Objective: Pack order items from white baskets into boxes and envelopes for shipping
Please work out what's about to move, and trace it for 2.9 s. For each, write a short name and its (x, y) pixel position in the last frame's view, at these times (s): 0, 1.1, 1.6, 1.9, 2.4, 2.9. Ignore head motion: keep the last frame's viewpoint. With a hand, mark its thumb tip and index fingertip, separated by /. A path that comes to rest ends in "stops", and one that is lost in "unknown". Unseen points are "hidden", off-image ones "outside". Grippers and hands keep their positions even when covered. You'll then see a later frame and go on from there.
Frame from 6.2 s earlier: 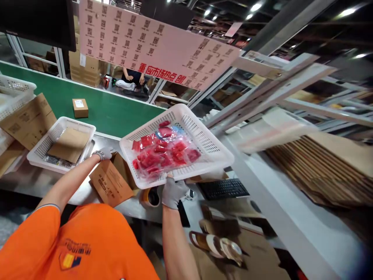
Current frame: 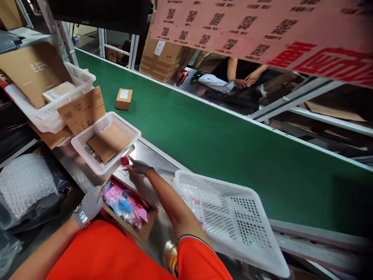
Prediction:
open cardboard shipping box: (127, 208) (119, 209) (121, 209) (120, 202) stops
pile of red and pink packets: (125, 204) (125, 204) (125, 204) (125, 204) (118, 197) (120, 203)
small red packet: (125, 161) (104, 174) (100, 178) (106, 175) (89, 181) hidden
small bunch of red and pink packets: hidden hidden (136, 174) (147, 185) (119, 190) (123, 202)
left hand: (100, 195)/(105, 190) (103, 198)/(109, 192) (101, 186)/(103, 186) (109, 178)/(108, 180) (89, 186)/(95, 183) unknown

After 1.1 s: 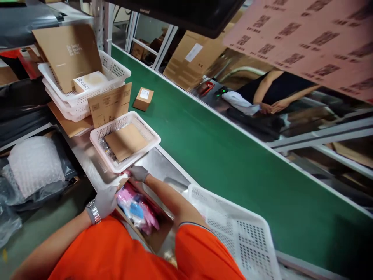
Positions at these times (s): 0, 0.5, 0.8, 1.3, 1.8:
open cardboard shipping box: (143, 214) (137, 212) (137, 204) stops
pile of red and pink packets: (137, 208) (137, 208) (137, 208) (128, 197) (134, 204)
small red packet: (126, 174) (115, 175) (121, 174) (107, 177) hidden
small bunch of red and pink packets: hidden (150, 178) (167, 194) (131, 191) (139, 205)
left hand: (116, 196)/(122, 190) (111, 182)/(112, 182) (119, 175)/(117, 177) (102, 180)/(107, 179) unknown

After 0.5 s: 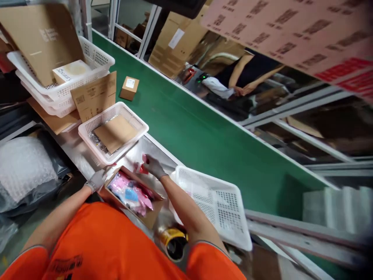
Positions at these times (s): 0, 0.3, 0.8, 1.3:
pile of red and pink packets: (131, 193) (131, 193) (123, 186) (129, 192)
small red packet: (108, 167) (114, 165) (100, 170) hidden
small bunch of red and pink packets: (142, 165) (157, 177) (125, 180) (133, 191)
left hand: (106, 174)/(107, 174) (113, 167)/(111, 169) (96, 174)/(101, 172) unknown
right hand: (144, 164)/(143, 161) (160, 178)/(159, 169) (125, 186)/(120, 176) (144, 201)/(139, 190)

